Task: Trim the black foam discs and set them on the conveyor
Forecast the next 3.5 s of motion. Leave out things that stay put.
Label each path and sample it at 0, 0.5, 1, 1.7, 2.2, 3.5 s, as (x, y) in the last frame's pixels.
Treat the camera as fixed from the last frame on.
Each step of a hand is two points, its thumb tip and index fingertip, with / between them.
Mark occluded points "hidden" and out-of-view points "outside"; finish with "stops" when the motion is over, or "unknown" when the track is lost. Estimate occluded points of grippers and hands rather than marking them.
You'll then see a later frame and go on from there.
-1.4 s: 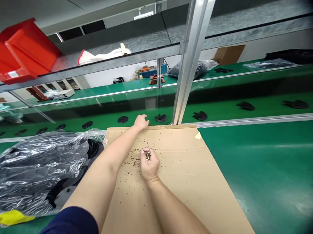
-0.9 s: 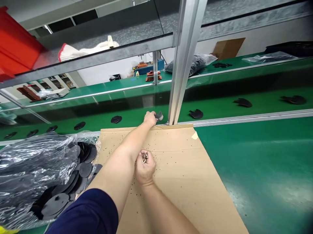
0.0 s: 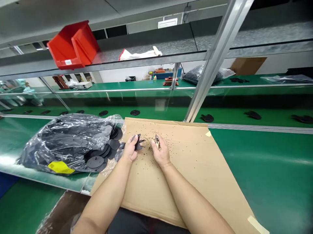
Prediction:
metal hand cutter: (157, 140) (148, 143) (148, 144) (150, 143) (151, 144) (146, 149)
left hand: (138, 134)/(137, 135) (139, 135)/(138, 136) (139, 135)/(138, 136) (139, 136)/(137, 136) (138, 134)/(136, 134) (142, 137)/(143, 137)
right hand: (153, 140)/(156, 133) (146, 146)/(147, 139) (147, 146)/(146, 140) (150, 146)/(147, 140) (150, 147)/(148, 141) (145, 152)/(144, 144)

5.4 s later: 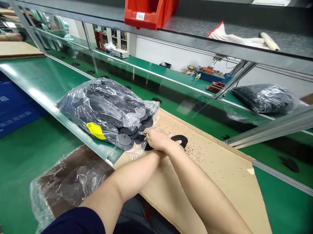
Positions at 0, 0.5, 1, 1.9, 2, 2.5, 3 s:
metal hand cutter: (146, 135) (146, 137) (200, 141) (199, 155) (199, 155) (200, 155) (202, 156)
flat black foam disc: hidden (147, 145) (187, 132) (179, 145) stops
right hand: (151, 139)/(147, 138) (150, 146)/(149, 140) (187, 135)/(187, 133) (194, 150)/(193, 146) (194, 150)/(191, 147) (192, 151)/(190, 152) (192, 152)/(193, 155)

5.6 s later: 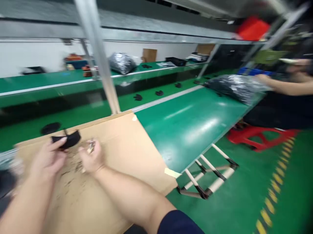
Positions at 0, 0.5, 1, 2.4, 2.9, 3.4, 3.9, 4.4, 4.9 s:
metal hand cutter: (91, 146) (68, 164) (61, 169) (73, 162) (72, 166) (65, 172) (68, 172) (66, 173) (68, 166)
curved black foam piece: (67, 140) (23, 180) (23, 180) (22, 175) (28, 177) (31, 181) (36, 181) (37, 179) outside
left hand: (62, 143)/(57, 141) (36, 166)/(43, 159) (33, 165)/(42, 159) (39, 164)/(39, 164) (38, 161)/(42, 159) (47, 162)/(52, 160) (49, 163)/(56, 160) (50, 162)/(55, 160) outside
right hand: (79, 149)/(85, 145) (60, 170)/(64, 155) (60, 174)/(58, 162) (67, 171)/(68, 160) (68, 173)/(64, 161) (68, 177)/(61, 167) (73, 176)/(65, 167) (69, 177)/(61, 172) (54, 177)/(59, 168)

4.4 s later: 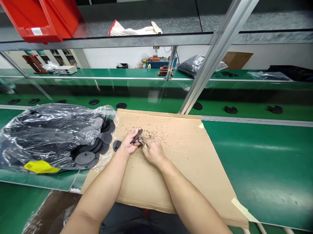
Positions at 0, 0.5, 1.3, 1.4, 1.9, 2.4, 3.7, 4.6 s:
metal hand cutter: (143, 142) (150, 138) (150, 137) (151, 137) (151, 136) (149, 136) (152, 136) (153, 138)
curved black foam piece: (137, 136) (115, 126) (115, 123) (116, 124) (131, 126) (140, 133) (138, 133) (137, 135)
flat black foam disc: (117, 146) (117, 146) (133, 139) (135, 138) (144, 135) (144, 134) (145, 133) (145, 135)
left hand: (139, 129)/(139, 130) (111, 123)/(110, 120) (112, 124)/(111, 124) (112, 124)/(111, 123) (131, 125)/(131, 124) (145, 133)/(145, 130) (144, 134)/(143, 129) (144, 137)/(144, 133)
right hand: (144, 146)/(140, 140) (142, 140)/(143, 136) unknown

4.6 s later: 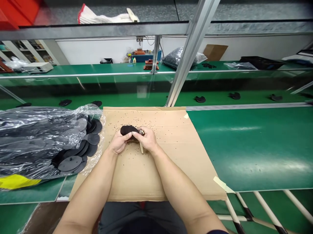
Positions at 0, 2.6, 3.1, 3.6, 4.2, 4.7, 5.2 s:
curved black foam piece: (127, 132) hidden hidden (117, 103) stops
flat black foam disc: (133, 131) hidden hidden (118, 103) stops

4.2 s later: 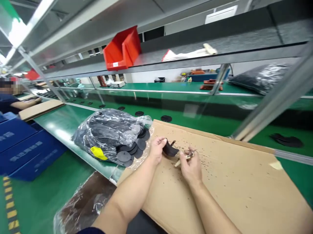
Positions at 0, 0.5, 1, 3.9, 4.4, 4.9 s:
metal hand cutter: (188, 155) (187, 157) (187, 156) hidden hidden (180, 157)
curved black foam piece: (170, 150) (171, 154) (172, 145) hidden hidden (162, 147)
left hand: (167, 140)/(165, 138) (171, 141)/(170, 139) (172, 142)/(171, 141) unknown
right hand: (181, 151)/(187, 147) (177, 154)/(181, 154) (177, 153)/(180, 152) unknown

